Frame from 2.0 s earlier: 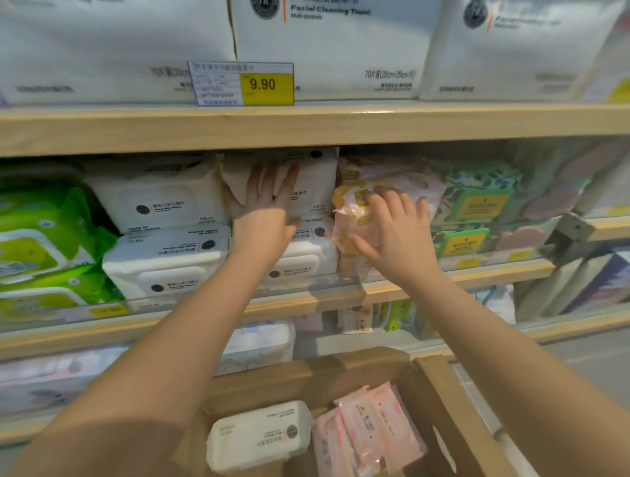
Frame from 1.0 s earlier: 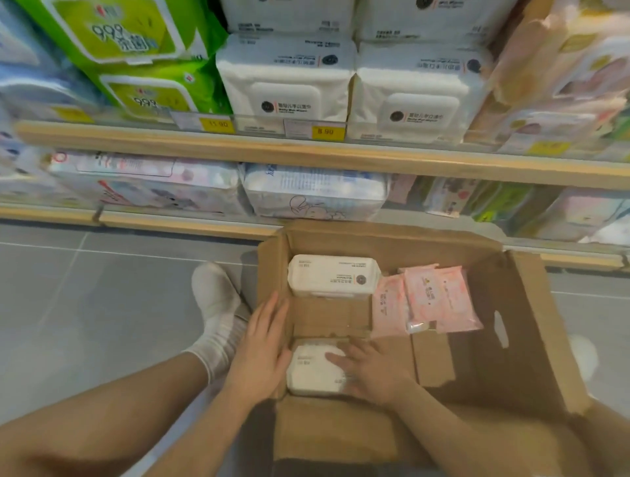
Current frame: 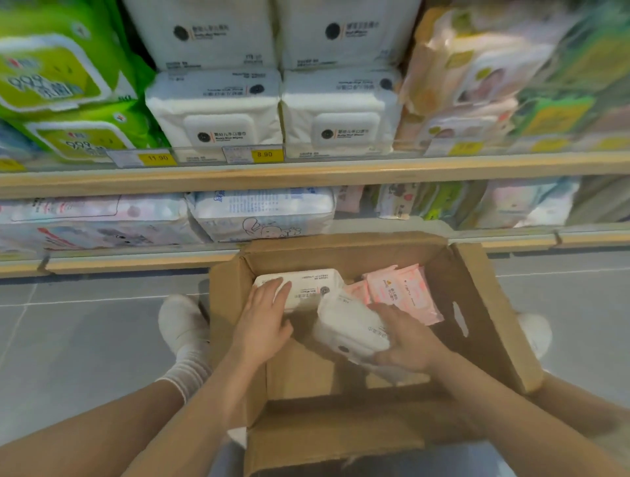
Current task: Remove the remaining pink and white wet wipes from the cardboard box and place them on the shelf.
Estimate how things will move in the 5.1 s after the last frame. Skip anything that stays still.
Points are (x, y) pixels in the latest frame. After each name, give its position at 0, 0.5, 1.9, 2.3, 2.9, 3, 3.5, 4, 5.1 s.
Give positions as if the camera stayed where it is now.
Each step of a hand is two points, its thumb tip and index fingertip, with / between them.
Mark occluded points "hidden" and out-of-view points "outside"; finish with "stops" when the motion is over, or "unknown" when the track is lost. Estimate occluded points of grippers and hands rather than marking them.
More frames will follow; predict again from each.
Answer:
white wet wipes pack: (299, 289) (293, 295) (86, 172) (82, 189) (207, 179) (243, 177) (368, 54) (351, 51) (352, 47)
white wet wipes pack: (359, 334) (420, 297) (235, 101) (178, 45) (169, 29) (169, 29) (182, 40) (190, 58) (195, 62)
left hand: (284, 328)/(285, 289) (296, 327)/(305, 282) (98, 215)/(43, 119) (84, 217)/(48, 146) (210, 211)/(185, 118) (248, 211)/(225, 111) (253, 29)/outside (264, 70)/(239, 5) (274, 84)/(255, 0)
right hand: (365, 358)/(367, 304) (418, 319)/(435, 281) (268, 141)/(249, 43) (220, 50)/outside (252, 207)/(218, 103) (279, 213)/(250, 112) (385, 84)/outside (383, 81)/outside (367, 91)/outside

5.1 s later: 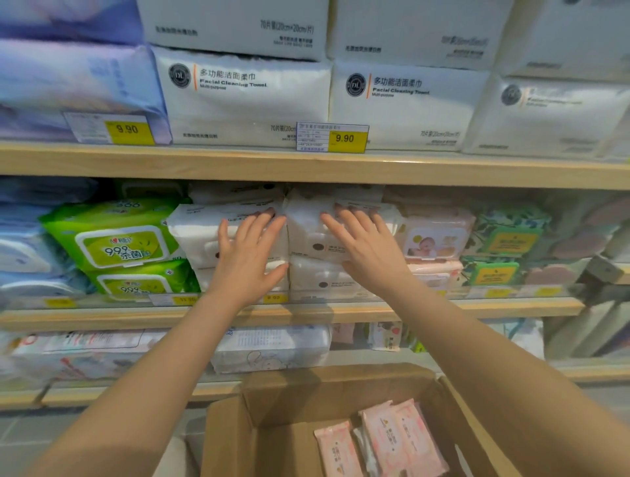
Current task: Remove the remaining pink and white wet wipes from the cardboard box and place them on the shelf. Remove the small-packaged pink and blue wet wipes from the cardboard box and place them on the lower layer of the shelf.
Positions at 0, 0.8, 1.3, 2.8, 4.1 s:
white wet wipes pack: (340, 226) (332, 241) stops
small pink wipes packet: (386, 437) (386, 437) (380, 434) (328, 395) (317, 387)
small pink wipes packet: (418, 439) (418, 439) (418, 439) (406, 414) (344, 343)
left hand: (287, 259)/(279, 216) (331, 434)/(333, 378) (331, 427)/(330, 375) (324, 394)/(321, 390) (315, 372)/(310, 376)
right hand: (350, 261)/(329, 214) (413, 471)/(413, 437) (392, 447)/(397, 430) (416, 409)/(416, 402) (347, 366)/(352, 344)

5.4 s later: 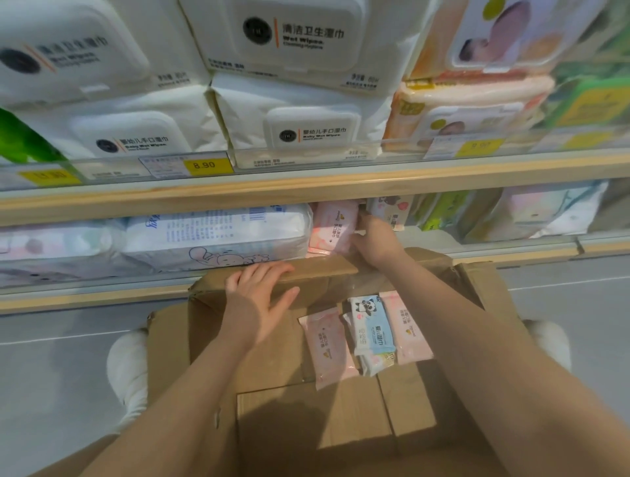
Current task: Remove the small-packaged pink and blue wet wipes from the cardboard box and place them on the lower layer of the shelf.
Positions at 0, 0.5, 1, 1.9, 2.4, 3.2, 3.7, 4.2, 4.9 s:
small pink wipes packet: (329, 346) (334, 350) (326, 345) (304, 309) (276, 283) (283, 283) (346, 267) (335, 231) (333, 228)
small pink wipes packet: (408, 327) (411, 327) (402, 320) (404, 294) (340, 225) (332, 228) (339, 219) hidden hidden
left hand: (293, 286)/(291, 267) (329, 340)/(328, 324) (329, 355)/(319, 338) (300, 331)/(296, 308) (271, 298)/(265, 279) (278, 294)/(269, 279) (348, 281)/(339, 256) (301, 314)/(289, 263) (301, 323)/(289, 268)
right hand: (355, 235)/(355, 224) (417, 312)/(419, 290) (415, 334)/(426, 311) (419, 304)/(421, 299) (359, 228)/(361, 229) (330, 235)/(344, 241) (358, 282)/(356, 270) (347, 236)/(353, 235) (339, 243)/(349, 240)

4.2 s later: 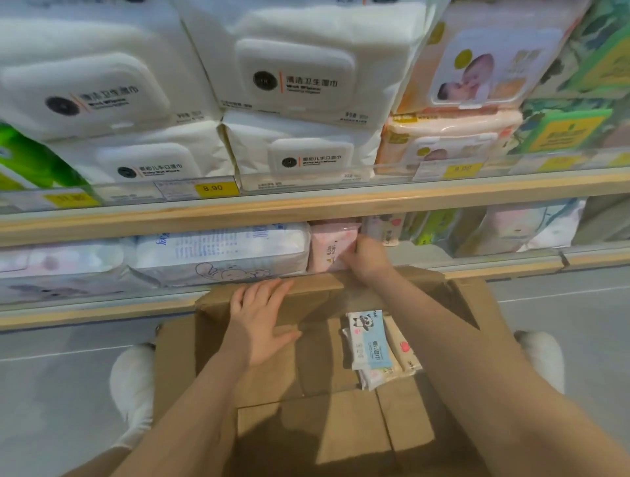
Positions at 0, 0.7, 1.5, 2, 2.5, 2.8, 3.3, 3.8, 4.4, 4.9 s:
small blue panda wipes packet: (369, 339) (369, 339) (371, 339) (364, 345) (289, 367) (294, 365) (348, 306) (339, 280) (346, 283) (419, 233)
small beige cartoon wipes packet: hidden hidden hidden (376, 381) (368, 350) (364, 351) (417, 291) (390, 235) (386, 231) (386, 231)
left hand: (301, 326)/(289, 277) (301, 335)/(289, 282) (370, 355)/(358, 334) (364, 346)/(357, 344) (290, 374)/(285, 362) (292, 369)/(289, 355) (341, 309)/(345, 299) (335, 271)/(336, 263) (343, 274)/(344, 267) (417, 242)/(416, 237)
right hand: (343, 251)/(350, 250) (336, 258)/(346, 255) (430, 364)/(432, 354) (425, 362)/(423, 356) (380, 355)/(377, 347) (377, 355)/(381, 341) (429, 298)/(430, 288) (404, 235)/(406, 237) (423, 262)/(423, 248) (452, 301)/(455, 277)

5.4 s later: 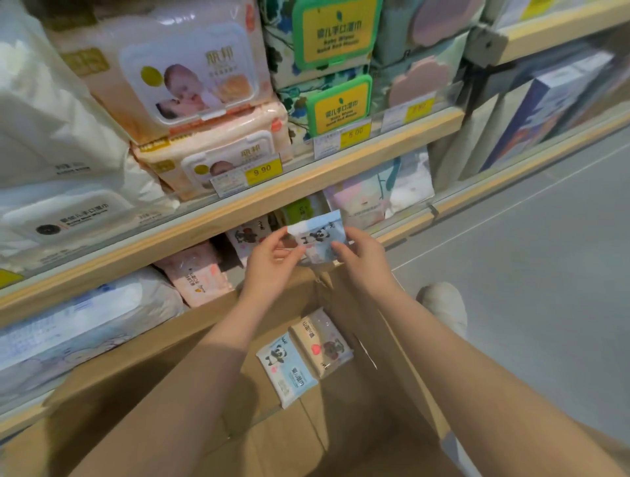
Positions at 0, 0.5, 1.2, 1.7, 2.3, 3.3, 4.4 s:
small blue panda wipes packet: (319, 239) (304, 217) (303, 223) stops
small blue panda wipes packet: (287, 370) (287, 370) (287, 370) (287, 370) (286, 369) (290, 368) (215, 323)
small beige cartoon wipes packet: (322, 342) (322, 342) (322, 342) (322, 342) (313, 338) (313, 337) (256, 250)
left hand: (304, 245)/(298, 230) (272, 299)/(272, 281) (273, 296)/(273, 279) (272, 297)/(273, 280) (258, 381)/(258, 356) (282, 377)/(274, 366) (203, 339)/(192, 314)
right hand: (336, 240)/(332, 230) (320, 219)/(316, 218) (310, 244)/(308, 228) (318, 241)/(323, 216) (319, 344)/(315, 322) (319, 355)/(322, 322) (268, 245)/(272, 244)

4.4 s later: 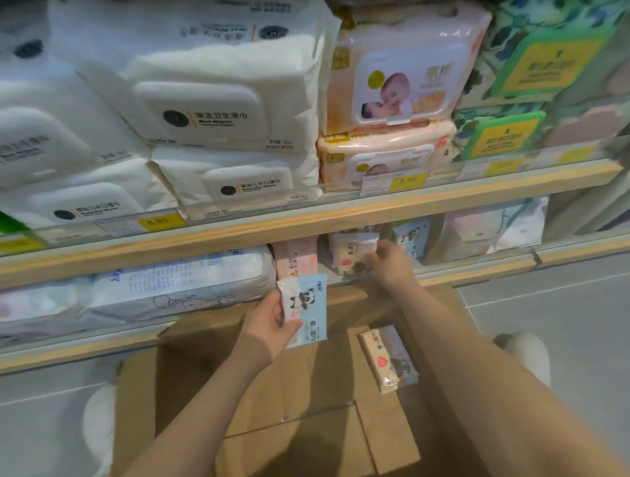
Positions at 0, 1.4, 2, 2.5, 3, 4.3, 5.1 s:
small blue panda wipes packet: (304, 310) (410, 243) stops
small beige cartoon wipes packet: (388, 358) (388, 358) (388, 358) (388, 358) (381, 373) (471, 389) (467, 389)
small beige cartoon wipes packet: hidden hidden hidden hidden hidden (395, 391) (379, 399)
open cardboard box: (305, 393) (337, 372) (327, 381) (310, 422) stops
left hand: (299, 322)/(297, 296) (404, 251)/(397, 251) (385, 302)/(370, 273) (330, 339)/(331, 321) (332, 334)/(332, 317) (389, 399)/(376, 366) (360, 408)/(351, 377)
right hand: (370, 250)/(371, 250) (439, 317)/(437, 297) (445, 332)/(439, 314) (419, 373)/(416, 345) (396, 392)/(396, 353) (464, 394)/(485, 407) (463, 393)/(466, 384)

